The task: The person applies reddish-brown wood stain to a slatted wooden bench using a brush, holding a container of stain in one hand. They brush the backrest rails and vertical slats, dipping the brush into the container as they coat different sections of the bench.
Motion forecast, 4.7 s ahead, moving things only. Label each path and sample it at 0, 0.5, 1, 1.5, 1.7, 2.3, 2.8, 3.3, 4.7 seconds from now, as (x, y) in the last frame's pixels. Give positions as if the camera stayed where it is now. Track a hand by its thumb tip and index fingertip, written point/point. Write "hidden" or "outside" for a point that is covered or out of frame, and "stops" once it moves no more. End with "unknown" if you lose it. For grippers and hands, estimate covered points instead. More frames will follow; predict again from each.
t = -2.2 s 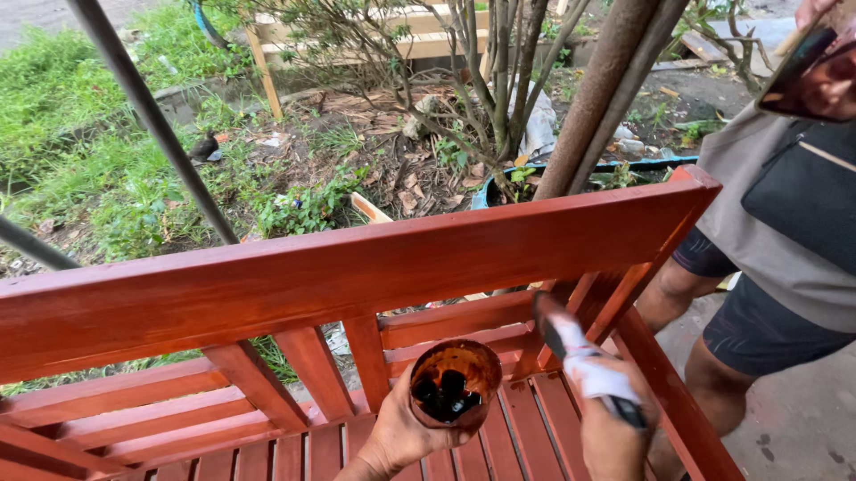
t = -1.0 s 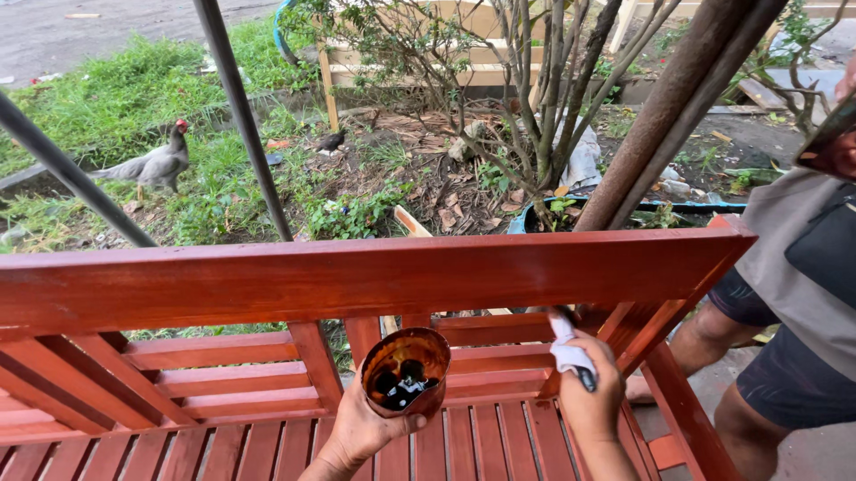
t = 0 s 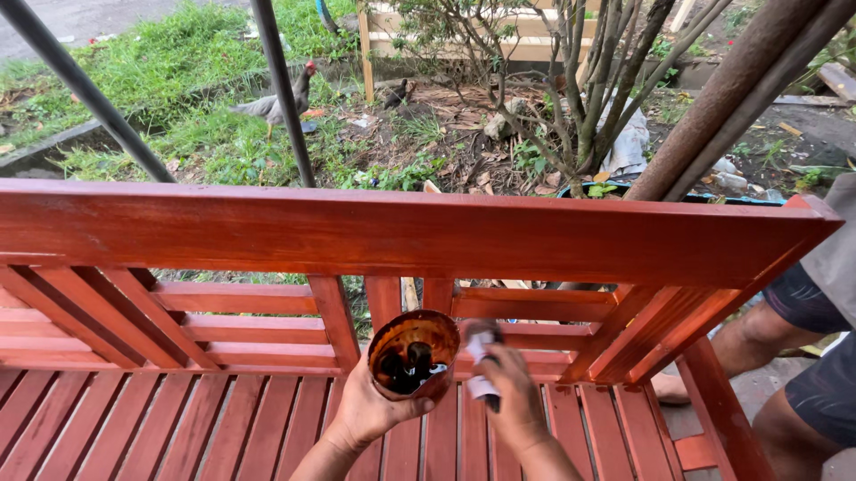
round container of wood stain: (413, 355) (411, 363) (400, 367) (398, 374) (401, 378) (394, 379) (403, 378) (395, 381) (387, 386)
paintbrush wrapped in white cloth: (483, 361) (557, 356) (477, 376) (619, 383) (554, 376) (558, 374) (517, 383) (512, 383) (460, 398)
left hand: (431, 402)/(405, 339) (430, 408)/(400, 345) (417, 413)/(390, 351) (416, 421)/(388, 357) (420, 425)/(393, 360) (409, 428)/(384, 363) (418, 427)/(394, 363) (412, 428)/(384, 364) (402, 432)/(376, 367)
right hand: (480, 388)/(479, 373) (552, 367)/(557, 352) (473, 388)/(474, 380) (608, 379)/(622, 379) (546, 378)/(558, 373) (550, 374)/(566, 370) (509, 379)/(523, 374) (514, 375)/(530, 373) (453, 393)/(453, 381)

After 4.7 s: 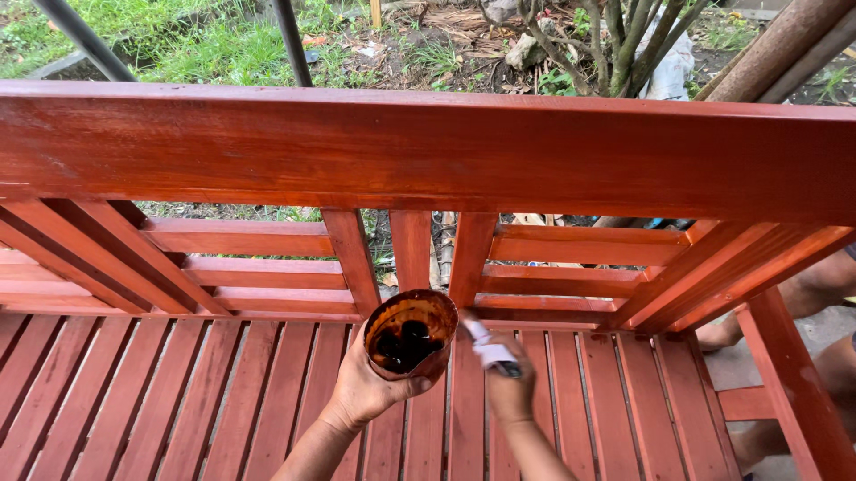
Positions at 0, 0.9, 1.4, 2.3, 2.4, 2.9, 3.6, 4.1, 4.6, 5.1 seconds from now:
round container of wood stain: (411, 335) (411, 338) (411, 332) (420, 338) (422, 338) (420, 338) (416, 333) (432, 330) (422, 344) (438, 337)
paintbrush wrapped in white cloth: (488, 347) (508, 347) (581, 365) (604, 363) (602, 366) (570, 365) (554, 354) (624, 389) (604, 366) (589, 372)
left hand: (429, 383)/(398, 316) (431, 386)/(403, 323) (430, 380)/(400, 317) (434, 384)/(411, 319) (436, 385)/(414, 321) (435, 384)/(410, 319) (431, 380)/(406, 313) (445, 377)/(423, 312) (435, 390)/(414, 326) (451, 382)/(425, 317)
right hand: (480, 343)/(480, 331) (497, 340)/(506, 337) (594, 350)/(597, 349) (612, 347)/(610, 345) (616, 349)/(611, 348) (581, 349)/(578, 350) (568, 332)/(561, 328) (645, 383)/(635, 381) (620, 356)/(627, 358) (605, 365)/(604, 366)

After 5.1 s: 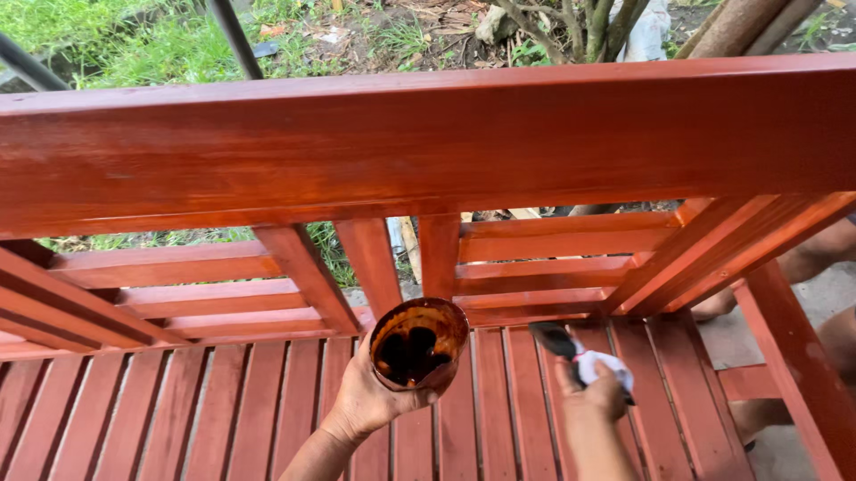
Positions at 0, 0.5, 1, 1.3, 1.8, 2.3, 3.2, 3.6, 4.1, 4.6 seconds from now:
round container of wood stain: (419, 345) (455, 340) (446, 343) (399, 349) (312, 355) (247, 355) (133, 384) (124, 388) (202, 365) (271, 349)
paintbrush wrapped in white cloth: (584, 359) (713, 358) (661, 352) (609, 356) (505, 361) (429, 363) (301, 365) (262, 370) (359, 366) (467, 361)
left hand: (436, 393)/(405, 323) (473, 391)/(443, 322) (461, 394)/(435, 324) (409, 403)/(391, 332) (320, 409)/(313, 335) (252, 409)/(248, 337) (137, 435)/(139, 368) (134, 435)/(128, 378) (211, 417)/(202, 345) (283, 402)/(268, 330)
right hand: (600, 351)/(599, 351) (729, 350)/(745, 366) (674, 342)/(677, 339) (618, 342)/(628, 339) (513, 352)/(520, 348) (437, 354)/(444, 350) (302, 360)/(313, 358) (259, 362)/(269, 363) (365, 356)/(376, 350) (474, 351)/(484, 344)

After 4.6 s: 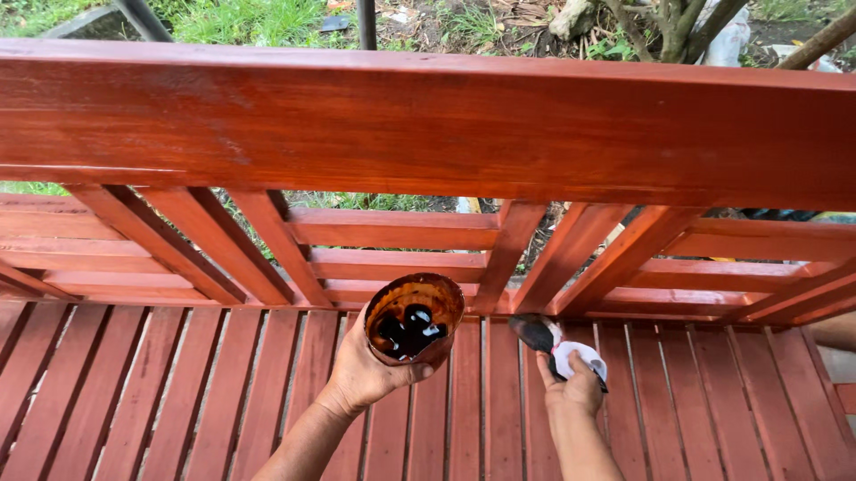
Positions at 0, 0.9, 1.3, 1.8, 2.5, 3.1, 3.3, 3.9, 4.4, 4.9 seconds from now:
round container of wood stain: (413, 321) (464, 312) (460, 309) (454, 314) (458, 300) (451, 306) (438, 313) (465, 307) (454, 300) (422, 301)
paintbrush wrapped in white cloth: (563, 351) (627, 292) (593, 308) (555, 331) (612, 298) (562, 323) (569, 330) (631, 300) (600, 305) (535, 319)
left hand: (431, 371)/(403, 302) (480, 364)/(452, 292) (480, 359)/(450, 288) (473, 362)/(444, 293) (476, 351)/(446, 275) (468, 358)/(439, 286) (456, 363)/(424, 292) (482, 361)/(454, 286) (474, 350)/(445, 278) (443, 353)/(411, 283)
right hand: (574, 342)/(579, 336) (621, 299)/(646, 290) (582, 306)/(602, 305) (547, 336)/(551, 320) (599, 313)/(613, 308) (560, 328)/(565, 317) (563, 323)/(583, 312) (625, 310)/(652, 307) (589, 319)/(608, 315) (532, 332)/(540, 320)

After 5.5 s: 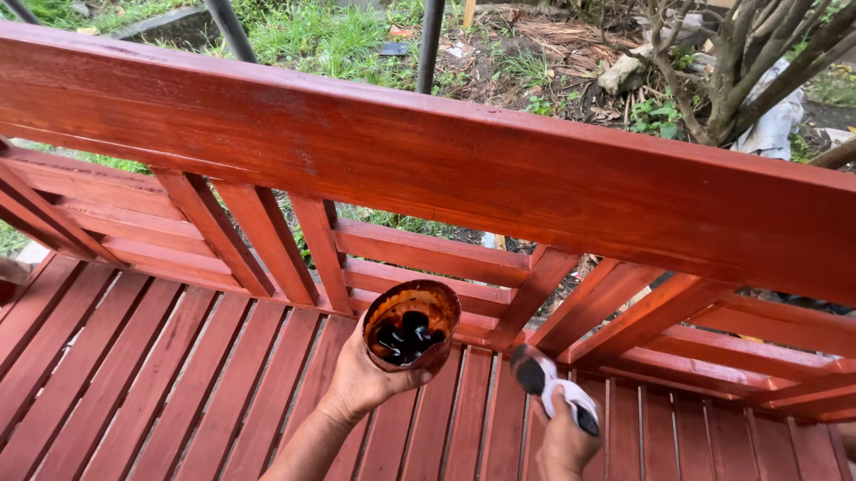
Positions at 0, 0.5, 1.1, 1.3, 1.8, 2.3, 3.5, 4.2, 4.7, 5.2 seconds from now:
round container of wood stain: (411, 327) (405, 341) (342, 348) (332, 348) (302, 337) (286, 322) (220, 326) (218, 318) (208, 319) (194, 314)
paintbrush wrapped in white cloth: (554, 387) (556, 384) (365, 369) (325, 362) (299, 365) (352, 318) (333, 315) (327, 247) (256, 271) (296, 272)
left hand: (431, 375)/(401, 309) (419, 390)/(396, 319) (356, 378)/(319, 309) (345, 386)/(315, 308) (312, 382)/(291, 309) (293, 370)/(269, 292) (240, 362)/(210, 310) (240, 355)/(201, 298) (233, 355)/(191, 299) (225, 348)/(187, 304)
right hand: (560, 382)/(575, 381) (561, 383)/(567, 376) (398, 401)/(372, 380) (338, 382)/(318, 360) (314, 398)/(298, 382) (353, 330)/(361, 318) (324, 311)/(336, 307) (325, 259)/(339, 249) (255, 303)/(245, 305) (277, 307)/(285, 294)

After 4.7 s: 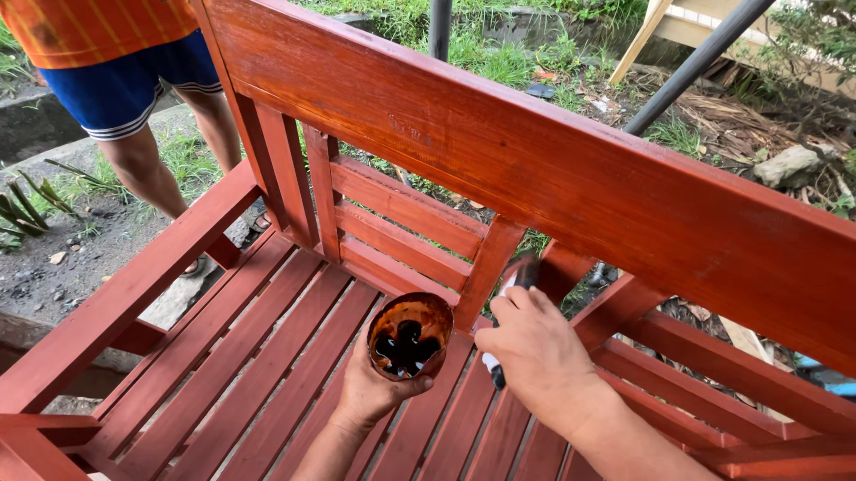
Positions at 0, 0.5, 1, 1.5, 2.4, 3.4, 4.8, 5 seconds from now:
round container of wood stain: (411, 337) (399, 328) (393, 332) (417, 329) (423, 333) (440, 334) (443, 321) (444, 306)
paintbrush wrapped in white cloth: (507, 318) (495, 312) (467, 358) (491, 372) (533, 380) (521, 367) (521, 368) (541, 354)
left hand: (432, 381)/(394, 312) (426, 372)/(390, 315) (417, 375)/(382, 318) (440, 376)/(407, 315) (442, 379)/(414, 322) (461, 383)/(430, 322) (460, 372)/(434, 304) (462, 357)/(434, 292)
right hand: (501, 350)/(490, 349) (471, 342)/(478, 330) (462, 373)/(462, 373) (501, 409)/(491, 390) (529, 377)/(537, 371) (511, 373)/(518, 359) (507, 390)/(509, 383) (529, 372)/(530, 369)

